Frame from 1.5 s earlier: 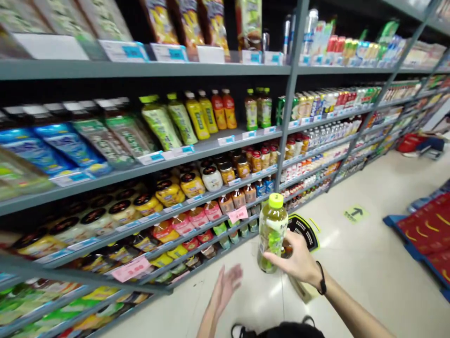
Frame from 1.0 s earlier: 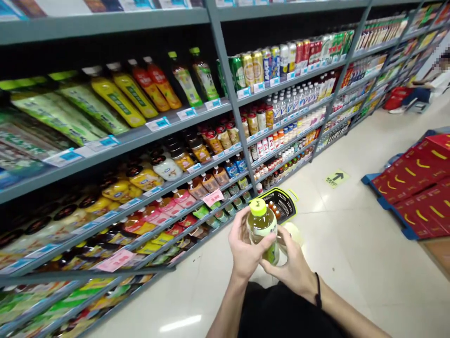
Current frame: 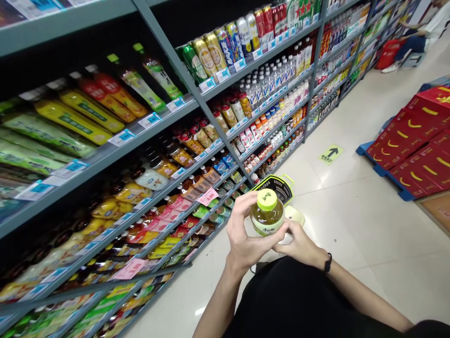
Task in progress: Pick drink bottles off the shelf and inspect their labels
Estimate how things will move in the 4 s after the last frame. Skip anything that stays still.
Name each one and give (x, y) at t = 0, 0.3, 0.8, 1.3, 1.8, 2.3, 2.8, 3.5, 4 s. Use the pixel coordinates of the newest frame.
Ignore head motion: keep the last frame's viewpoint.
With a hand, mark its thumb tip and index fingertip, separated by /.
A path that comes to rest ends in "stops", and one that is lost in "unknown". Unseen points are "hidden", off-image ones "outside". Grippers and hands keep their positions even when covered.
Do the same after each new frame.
green tea bottle with lime cap: (267, 216) (267, 215) (265, 212) (262, 211) (266, 210) (270, 210) (264, 219) (285, 223) (275, 208)
left hand: (284, 223)/(260, 198) (262, 207)/(243, 183) (229, 187)/(241, 182) (230, 190)/(234, 187) (241, 189)/(245, 188) (252, 196)/(258, 194) (219, 190)/(251, 190) (258, 192)/(282, 195) (260, 187)/(262, 185)
right hand: (268, 244)/(265, 223) (291, 222)/(267, 231) (286, 234)/(293, 210) (284, 232)/(289, 206) (288, 209)/(273, 242) (286, 208)/(268, 237) (288, 225)/(275, 223) (286, 232)/(276, 252) (290, 211)/(286, 244)

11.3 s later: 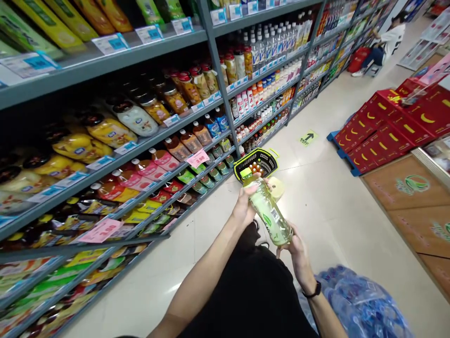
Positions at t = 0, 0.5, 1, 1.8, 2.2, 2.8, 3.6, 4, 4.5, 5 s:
green tea bottle with lime cap: (267, 209) (286, 154) (269, 127) (275, 114) (295, 106) (306, 111) (308, 129) (308, 151) (319, 175) (310, 168)
left hand: (261, 185)/(262, 175) (268, 124)/(281, 125) (254, 105)/(264, 109) (255, 97)/(262, 101) (271, 100)/(279, 103) (284, 105)/(290, 105) (322, 108)/(307, 102) (314, 147)/(293, 140) (293, 178)/(285, 167) (294, 174)/(277, 162)
right hand: (288, 231)/(279, 220) (293, 182)/(306, 165) (279, 150)/(284, 127) (293, 115)/(282, 130) (311, 100)/(307, 114) (322, 104)/(317, 116) (308, 137)/(305, 139) (321, 145)/(315, 146) (342, 179)/(347, 166) unknown

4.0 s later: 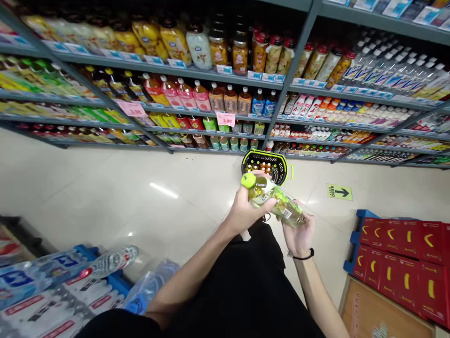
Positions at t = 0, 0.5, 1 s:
green tea bottle with lime cap: (274, 200) (241, 233) (252, 216)
left hand: (274, 202)/(264, 174) (217, 206)/(233, 189) (222, 204)/(237, 178)
right hand: (301, 210)/(293, 204) (261, 265)/(255, 262) unknown

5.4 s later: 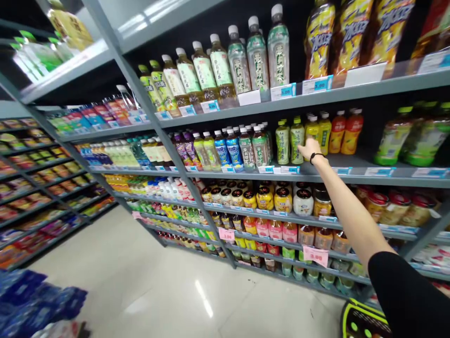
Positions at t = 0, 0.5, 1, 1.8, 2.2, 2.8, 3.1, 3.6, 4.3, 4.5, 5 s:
green tea bottle with lime cap: (297, 142) (300, 141) (296, 220) outside hidden hidden hidden hidden hidden hidden hidden
right hand: (296, 147)/(303, 139) (294, 149)/(305, 144) (284, 229)/(303, 213) outside unknown

